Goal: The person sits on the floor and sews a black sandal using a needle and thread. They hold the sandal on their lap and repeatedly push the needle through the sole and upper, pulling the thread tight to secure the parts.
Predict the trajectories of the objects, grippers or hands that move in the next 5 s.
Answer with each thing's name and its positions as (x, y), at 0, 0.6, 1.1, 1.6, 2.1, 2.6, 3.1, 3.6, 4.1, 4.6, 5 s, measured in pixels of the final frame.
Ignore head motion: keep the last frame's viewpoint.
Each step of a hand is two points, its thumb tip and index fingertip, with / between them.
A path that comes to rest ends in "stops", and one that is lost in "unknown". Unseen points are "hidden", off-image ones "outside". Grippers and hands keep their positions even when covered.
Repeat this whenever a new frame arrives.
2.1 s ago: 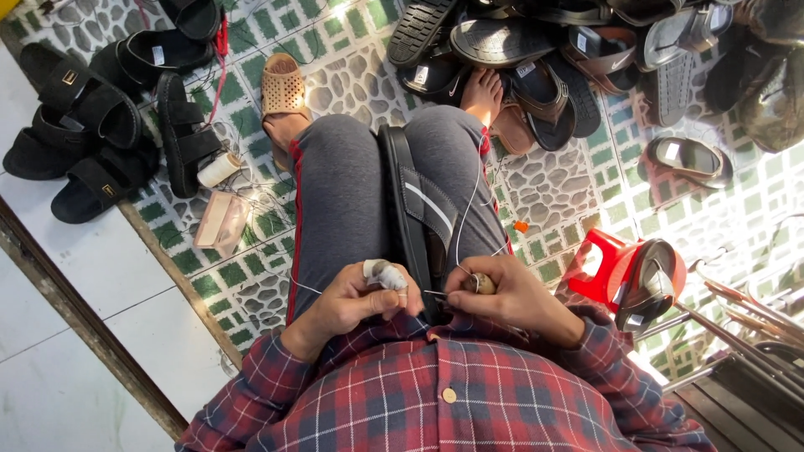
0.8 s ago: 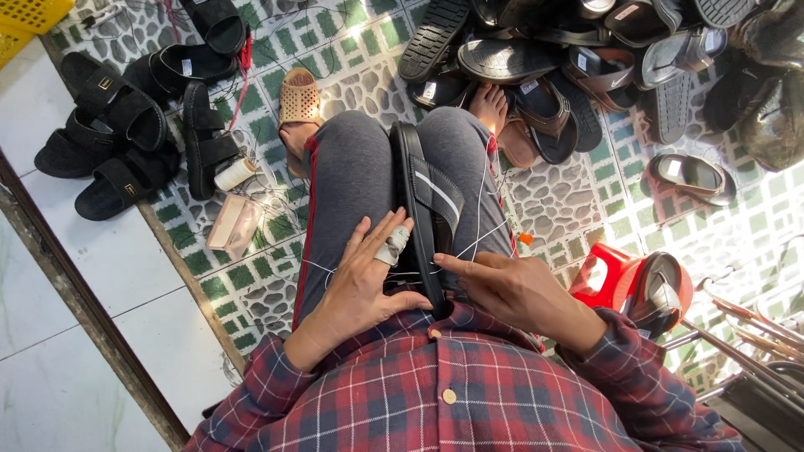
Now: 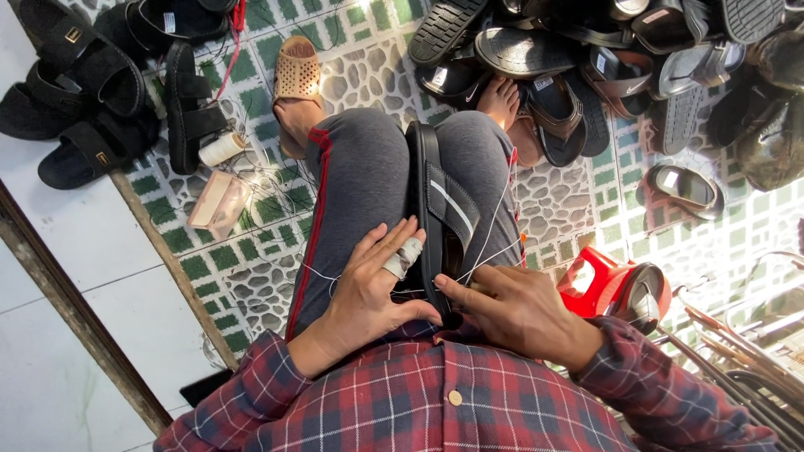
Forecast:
black sandal with white-striped strap: (436, 220) (455, 215) (441, 233) (441, 233) (441, 233) (441, 233) (441, 233) (441, 233) (443, 231) (449, 227) (441, 242)
wooden-handled sewing awl: (467, 288) (466, 294) (465, 312) (461, 322) (463, 309) (538, 328) (484, 318) (474, 324) (497, 303) (511, 297) (479, 321)
white sewing thread: (477, 257) (486, 272) (484, 302) (479, 316) (416, 315) (454, 308) (426, 302) (375, 305) (330, 288) (337, 281) (323, 297)
left hand: (443, 321)/(423, 231) (439, 326)/(439, 231) (414, 343)/(398, 298) (404, 371)/(415, 360) (405, 319)/(408, 298) (411, 323)/(412, 312) (375, 299)/(344, 309) (307, 271)/(304, 263) (432, 304)/(415, 313) (422, 303)/(416, 313) (436, 332)/(430, 266)
right hand: (468, 301)/(435, 283) (461, 310)/(442, 290) (461, 328)/(439, 312) (461, 335)/(435, 321) (467, 326)/(435, 313) (535, 336)/(534, 279) (470, 336)/(470, 306) (452, 327)/(451, 311) (462, 302)/(467, 294) (478, 297)/(484, 283) (475, 336)/(457, 311)

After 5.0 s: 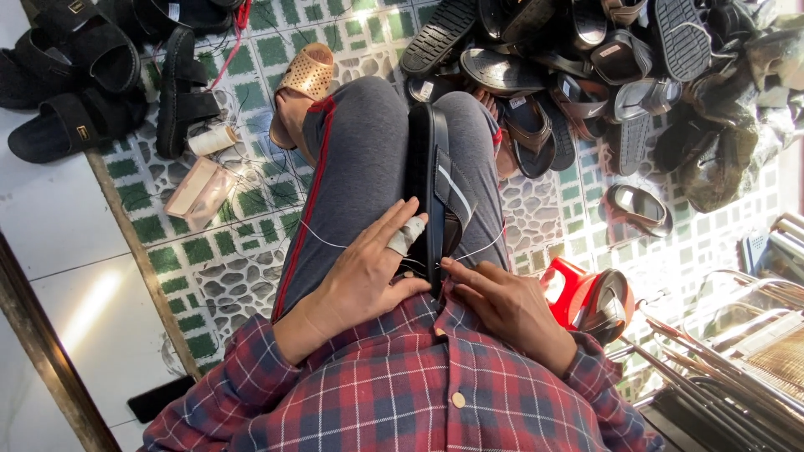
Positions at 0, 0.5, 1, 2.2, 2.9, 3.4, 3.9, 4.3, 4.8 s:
wooden-handled sewing awl: (469, 272) (461, 267) (455, 262) (473, 269) (484, 280) (526, 292) (505, 285) (487, 279) (467, 270)
white sewing thread: (324, 240) (324, 240) (324, 240) (416, 263) (437, 260) (429, 261) (437, 258) (394, 237) (364, 210)
left hand: (428, 283)/(425, 216) (432, 294)/(426, 215) (435, 289)/(425, 215) (410, 274)/(413, 253) (396, 278)/(394, 246) (373, 285)/(364, 275) (345, 222)/(356, 240) (322, 132)/(331, 160) (315, 132)/(302, 103)
right hand: (465, 288)/(448, 263) (463, 281)/(438, 262) (447, 279)/(430, 260) (492, 282)/(463, 263) (479, 288)/(462, 269) (541, 277)/(544, 281) (741, 243)/(724, 207) (468, 294)/(463, 290) (465, 282)/(445, 251)

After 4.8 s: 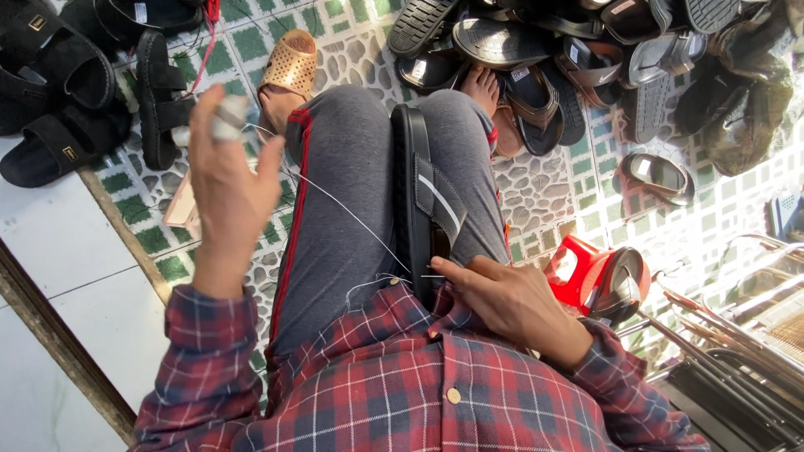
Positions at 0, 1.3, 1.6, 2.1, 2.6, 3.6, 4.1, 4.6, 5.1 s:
wooden-handled sewing awl: (462, 276) (445, 269) (443, 270) (449, 271) (480, 300) hidden hidden (472, 263) (452, 266)
white sewing thread: (352, 216) (303, 260) (306, 257) (407, 277) (442, 270) (430, 265) (435, 261) (377, 212) (318, 186)
left hand: (289, 138)/(268, 110) (401, 310)/(403, 308) (396, 274)/(390, 275) (401, 285)/(399, 280) (413, 297)/(414, 278) (381, 296)/(338, 293) (354, 226)/(369, 250) (331, 85)/(334, 120) (408, 278)/(404, 199)
right hand: (461, 288)/(438, 258) (441, 284)/(418, 270) (438, 283)/(416, 269) (449, 285)/(424, 271) (488, 309)/(462, 295) (621, 248)/(613, 254) (654, 284)/(647, 259) (456, 276)/(455, 275) (452, 280)/(433, 253)

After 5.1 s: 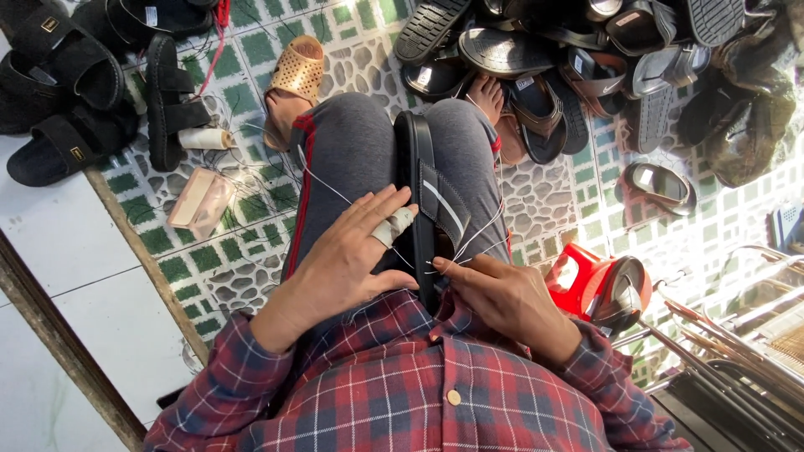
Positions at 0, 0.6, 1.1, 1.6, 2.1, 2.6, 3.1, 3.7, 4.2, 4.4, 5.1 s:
wooden-handled sewing awl: (460, 270) (450, 271) (451, 269) (514, 277) (495, 254) (493, 292) (486, 288) (486, 283) (486, 279) (485, 287) (495, 271)
white sewing thread: (329, 188) (329, 188) (454, 252) (449, 269) (418, 266) (451, 268) (445, 266) (448, 259) (434, 262) (400, 219) (449, 269)
left hand: (416, 282)/(414, 203) (428, 299)/(415, 212) (402, 282)/(402, 285) (406, 270)/(390, 265) (371, 230)/(375, 214) (433, 281)/(425, 275) (444, 291)/(434, 275) (413, 287)/(379, 285) (396, 231)/(402, 244) (380, 99)/(383, 127) (451, 76)/(444, 108)
right hand: (459, 285)/(441, 257) (435, 283)/(418, 268) (447, 281)/(423, 268) (513, 297)/(486, 271) (497, 260)/(484, 231) (481, 294)/(469, 276) (470, 292)/(461, 282) (752, 265)/(741, 242) (468, 296)/(463, 272) (460, 300)/(456, 296) (468, 275)/(470, 224)

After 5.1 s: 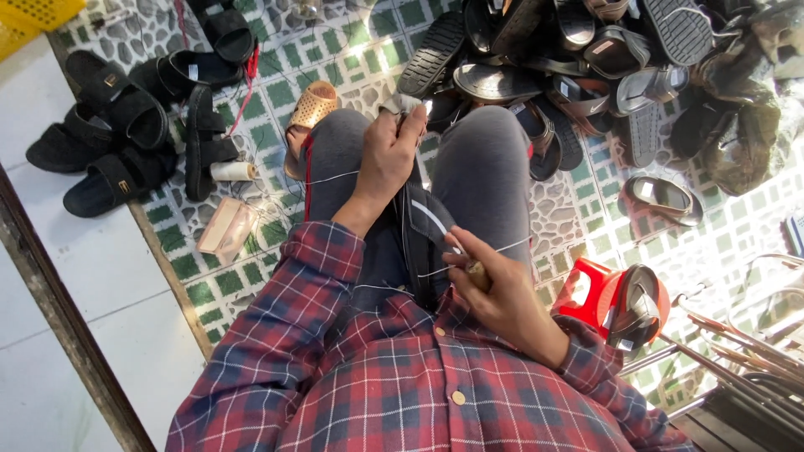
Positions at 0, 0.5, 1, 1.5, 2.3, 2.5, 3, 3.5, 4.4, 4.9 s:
black sandal with white-striped strap: (421, 216) (425, 224) (414, 243) (410, 244) (411, 230) stops
wooden-handled sewing awl: (475, 270) (470, 280) (452, 301) (444, 299) (438, 289) (438, 289) (501, 291) (462, 298) (521, 296) (482, 284)
white sewing thread: (433, 271) (433, 271) (374, 273) (455, 269) (444, 266) (393, 292) (435, 291) (416, 285) (440, 273) (426, 277)
left hand: (422, 108)/(422, 136) (437, 127)/(443, 153) (342, 241)/(334, 211) (414, 329)/(406, 237) (394, 326)/(397, 321) (393, 294)/(390, 291) (393, 292)/(373, 305) (367, 269)/(352, 270) (372, 290)/(336, 291) (353, 290)/(368, 287)
right hand: (451, 276)/(448, 229) (442, 296)/(440, 248) (455, 312)/(428, 288) (447, 308)/(416, 292) (435, 301)/(414, 292) (439, 302)/(415, 293) (505, 310)/(473, 292) (460, 306)/(438, 289) (548, 286)/(539, 282) unknown

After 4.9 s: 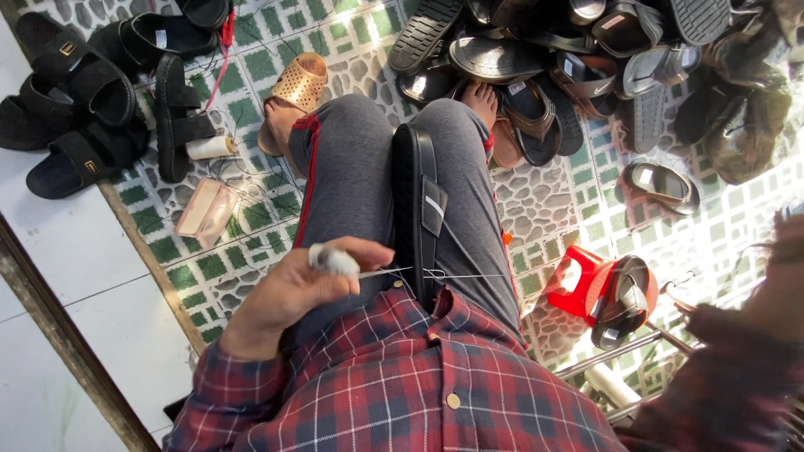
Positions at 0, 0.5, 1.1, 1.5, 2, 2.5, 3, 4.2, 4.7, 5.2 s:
wooden-handled sewing awl: (490, 277) (453, 263) (457, 268) (443, 265) (450, 266) (453, 270) (505, 294) (481, 290) hidden hidden
white sewing thread: (433, 274) (376, 219) (390, 259) (390, 259) (390, 281) (307, 262) (444, 270) (433, 267) (443, 253) (427, 257)
left hand: (353, 284)/(369, 281) (345, 103)/(350, 129) (407, 285)/(402, 195) (424, 300)/(401, 200) (374, 304)/(360, 312) (408, 284)/(399, 281) (417, 279)/(418, 263) (367, 292)/(343, 297) (372, 313)/(366, 325) (313, 197)/(337, 231)

